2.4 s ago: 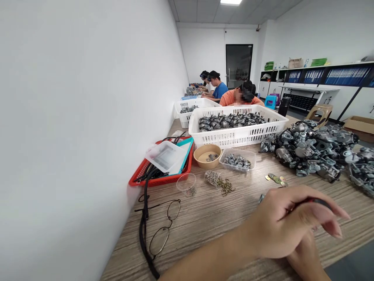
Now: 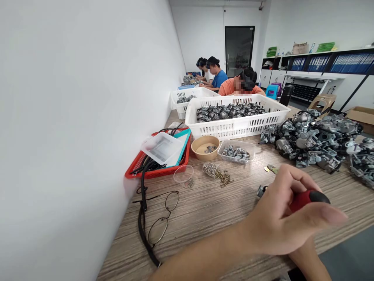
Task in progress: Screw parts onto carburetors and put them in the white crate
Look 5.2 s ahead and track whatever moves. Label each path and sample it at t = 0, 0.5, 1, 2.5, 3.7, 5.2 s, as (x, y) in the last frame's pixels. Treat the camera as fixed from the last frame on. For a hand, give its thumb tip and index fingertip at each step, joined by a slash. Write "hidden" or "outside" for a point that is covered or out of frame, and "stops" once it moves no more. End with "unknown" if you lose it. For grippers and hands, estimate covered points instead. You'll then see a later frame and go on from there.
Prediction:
red and black screwdriver: (304, 201) (305, 195) (294, 191) (297, 189) (297, 208) (301, 197)
metal carburetor with black hose: (263, 193) hidden hidden hidden (283, 213) hidden
left hand: (366, 225)/(317, 196) (314, 179)/(318, 209) (342, 198)/(315, 196) (331, 200)/(318, 188) (299, 211)/(306, 205) (296, 201)/(309, 195)

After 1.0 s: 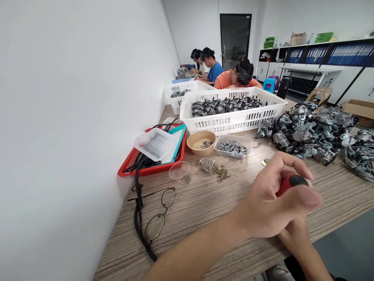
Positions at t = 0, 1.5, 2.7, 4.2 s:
red and black screwdriver: (291, 185) (295, 183) (294, 202) (298, 190)
left hand: (344, 193)/(313, 190) (330, 194)/(317, 181) (296, 205)/(303, 199) (293, 195)/(306, 188)

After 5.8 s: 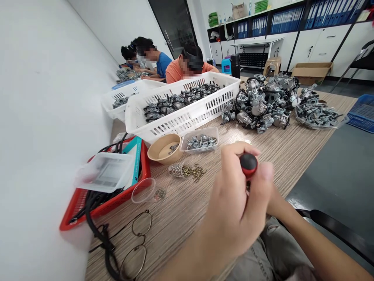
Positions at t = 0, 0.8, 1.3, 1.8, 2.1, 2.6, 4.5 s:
red and black screwdriver: (248, 166) (268, 178) (241, 182) (245, 191) (254, 204) (260, 174) (238, 190)
left hand: (266, 167)/(261, 159) (282, 175)/(296, 200) (212, 154)/(256, 196) (216, 189)/(248, 194) (258, 182)/(248, 218) (253, 156)/(261, 191) (249, 196)/(241, 176)

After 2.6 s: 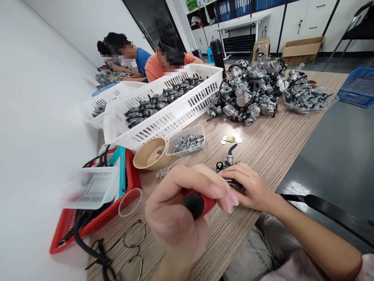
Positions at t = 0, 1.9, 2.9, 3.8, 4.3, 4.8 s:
red and black screwdriver: (200, 203) (202, 207) hidden hidden (158, 197) hidden

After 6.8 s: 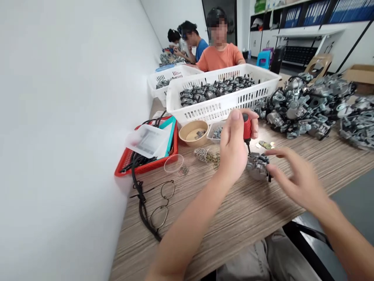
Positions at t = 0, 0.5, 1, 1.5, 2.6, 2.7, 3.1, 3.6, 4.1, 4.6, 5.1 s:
red and black screwdriver: (247, 133) (249, 127) (244, 118) (243, 115) (243, 122) (242, 122) (239, 123) (242, 127) (259, 134) (242, 138) (263, 143)
metal carburetor with black hose: (258, 166) (257, 165) (256, 168) (256, 168) (256, 169) (256, 169) (256, 169) (257, 169) (262, 183) (260, 174) (264, 179)
left hand: (234, 103)/(258, 122) (255, 91)/(249, 108) (238, 86)/(246, 102) (234, 82)/(243, 108) (235, 90)/(240, 109) (229, 91)/(245, 108) (222, 90)/(244, 108) (233, 87)/(241, 108) (263, 110)/(264, 126) (231, 118)/(249, 132) (255, 132)/(292, 151)
right hand: (262, 170)/(261, 157) (252, 164)/(253, 163) (251, 165)/(250, 163) (253, 165)/(251, 161) (253, 165)/(250, 163) (252, 165)/(251, 163) (253, 166)/(251, 164) (254, 167)/(252, 166) (252, 186)/(252, 178) (257, 179)/(256, 173) (256, 180)/(254, 170)

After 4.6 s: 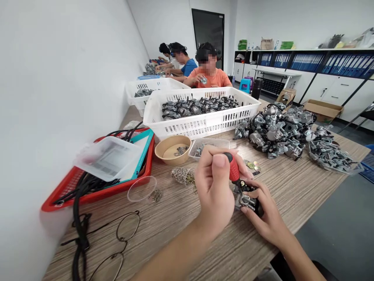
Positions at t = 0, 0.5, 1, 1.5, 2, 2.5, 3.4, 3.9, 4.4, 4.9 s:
red and black screwdriver: (233, 169) (255, 178) (258, 185) (260, 181) (260, 178) (271, 186) (275, 191) (267, 192) (267, 186) (266, 179)
metal carburetor with black hose: (246, 198) (250, 204) (251, 207) (254, 205) (252, 205) (257, 211) hidden hidden hidden (254, 207)
left hand: (222, 149)/(238, 160) (248, 168)/(284, 185) (254, 166)/(275, 199) (252, 159)/(274, 192) (269, 165)/(266, 184) (270, 165)/(288, 199) (276, 178)/(288, 208) (275, 179)/(282, 205) (284, 187)/(278, 194) (269, 179)/(284, 189)

